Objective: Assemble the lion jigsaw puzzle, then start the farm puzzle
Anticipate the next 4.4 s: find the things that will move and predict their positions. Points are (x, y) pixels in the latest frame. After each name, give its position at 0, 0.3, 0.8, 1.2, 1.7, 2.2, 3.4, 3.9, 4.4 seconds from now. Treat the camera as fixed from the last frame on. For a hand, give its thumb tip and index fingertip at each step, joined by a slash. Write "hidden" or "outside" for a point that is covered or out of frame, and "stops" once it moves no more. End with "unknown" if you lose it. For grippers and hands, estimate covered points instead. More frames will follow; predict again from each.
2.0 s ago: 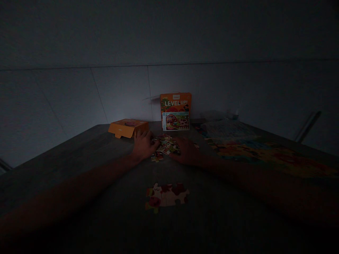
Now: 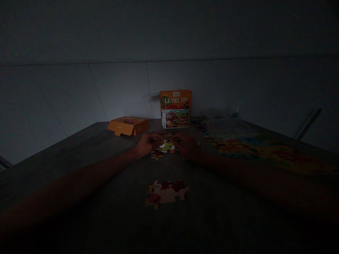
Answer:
puzzle piece with pale fence pattern: hidden hidden hidden hidden hidden (170, 146) (165, 155) (165, 159) (165, 159)
left hand: (165, 143)/(164, 142) (164, 142)/(164, 143) (153, 138)/(158, 138) (162, 146)/(168, 141) (161, 147)/(166, 146) (158, 147)/(165, 142) (163, 144)/(166, 139) (163, 145)/(164, 142) (164, 147)/(167, 143)
right hand: (174, 142)/(171, 141) (172, 143)/(170, 142) (181, 145)/(177, 139) (179, 149)/(173, 136) (170, 152)/(169, 147) (172, 150)/(171, 140) (174, 148)/(169, 144) (173, 150)/(173, 147) (171, 149)/(170, 143)

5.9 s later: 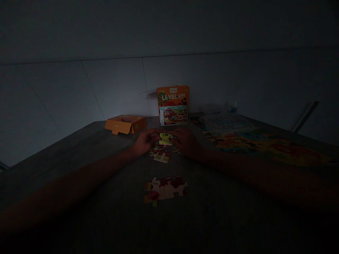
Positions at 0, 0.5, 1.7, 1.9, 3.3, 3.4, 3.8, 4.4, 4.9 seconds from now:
joined cow puzzle section: (166, 189) (166, 189) (166, 190) (166, 191) (166, 197) stops
green puzzle piece with dark markings: (166, 139) (167, 141) (170, 169) (170, 171) (173, 177) stops
left hand: (161, 138)/(163, 135) (161, 140)/(162, 137) (153, 208)/(140, 194) (152, 210)/(146, 200) (163, 205)/(140, 197) (164, 198)/(142, 199) (163, 187)/(151, 195) (164, 145)/(165, 130) (164, 147)/(170, 134)
right hand: (172, 139)/(166, 132) (173, 139)/(166, 133) (170, 163)/(184, 162) (170, 167)/(183, 165) (174, 175)/(184, 170) (175, 176)/(186, 170) (178, 189)/(185, 172) (194, 150)/(193, 139) (178, 148)/(178, 142)

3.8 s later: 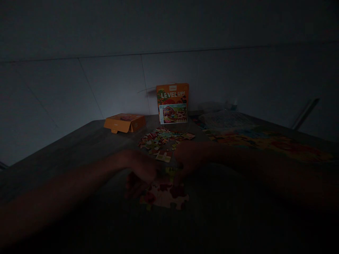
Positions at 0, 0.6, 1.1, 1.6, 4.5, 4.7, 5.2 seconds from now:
pink puzzle piece: hidden hidden hidden hidden (166, 134) (153, 133) hidden
left hand: (162, 186)/(150, 194) (164, 143)/(164, 129) (163, 146)/(169, 133) (165, 150)/(169, 136) (151, 140)/(162, 131) (147, 135)/(153, 132) (153, 143)/(166, 135)
right hand: (177, 187)/(184, 170) (193, 149)/(193, 137) (178, 146)/(178, 141) (179, 144)/(177, 142) (177, 141)/(171, 137) (177, 145)/(173, 140) (178, 147)/(173, 133)

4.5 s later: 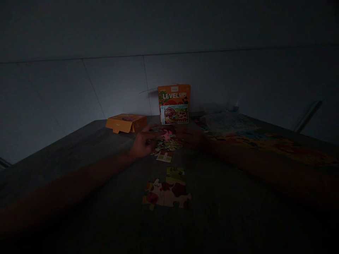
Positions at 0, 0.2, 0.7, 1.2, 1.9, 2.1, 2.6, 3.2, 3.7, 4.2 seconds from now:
pink puzzle piece: (167, 135) (155, 134) hidden hidden hidden hidden hidden hidden hidden hidden
left hand: (152, 140)/(163, 132) (148, 135)/(154, 132) (155, 143)/(168, 135) (152, 139)/(160, 131) (153, 142)/(163, 136) (157, 143)/(169, 139) (157, 146)/(172, 139) (157, 146)/(169, 139) (159, 147)/(172, 142) (162, 149)/(174, 144)
right hand: (178, 142)/(172, 137) (178, 145)/(174, 140) (179, 148)/(175, 134) (176, 149)/(173, 133) (180, 147)/(177, 140) (180, 148)/(176, 139) (180, 142)/(177, 132) (184, 136)/(182, 130) (182, 132)/(181, 132) (184, 131)/(180, 129)

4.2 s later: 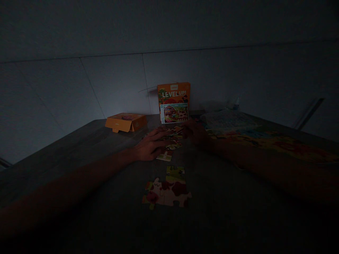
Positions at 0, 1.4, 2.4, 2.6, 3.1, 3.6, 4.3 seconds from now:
joined cow puzzle section: (166, 193) (166, 193) (166, 193) (166, 193) (166, 193) (169, 194) (175, 172)
green puzzle piece with dark markings: (175, 173) (175, 173) (175, 173) (175, 173) (175, 173) (175, 173) (179, 158)
light green puzzle piece: hidden hidden (175, 141) (175, 133) (172, 136) (164, 134) (165, 136)
left hand: (162, 148)/(174, 143) (164, 146)/(166, 139) (161, 145)/(165, 144) (161, 143)/(162, 143) (169, 143)/(166, 141) (158, 133)/(157, 134) (159, 135)/(158, 135)
right hand: (184, 129)/(180, 128) (178, 148)/(172, 141) (178, 149)/(173, 135) (176, 143)/(176, 131) (177, 147)/(178, 140) (176, 173)/(171, 162) (177, 159)/(171, 159)

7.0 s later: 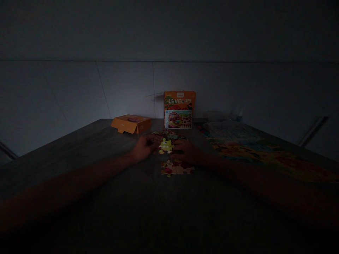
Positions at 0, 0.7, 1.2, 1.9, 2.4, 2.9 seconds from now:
light green puzzle piece: (166, 146) (168, 150) (169, 152) (169, 153) (170, 155) (171, 158)
left hand: (163, 143)/(160, 145) (165, 145)/(163, 147) (166, 149)/(164, 149) (166, 156)/(165, 152) (166, 155)/(165, 152) (167, 162)/(170, 164)
right hand: (170, 157)/(172, 155) (174, 150)/(175, 153) (173, 153)/(176, 154) (173, 152)/(175, 154) (173, 150)/(171, 151) (173, 154)/(172, 155)

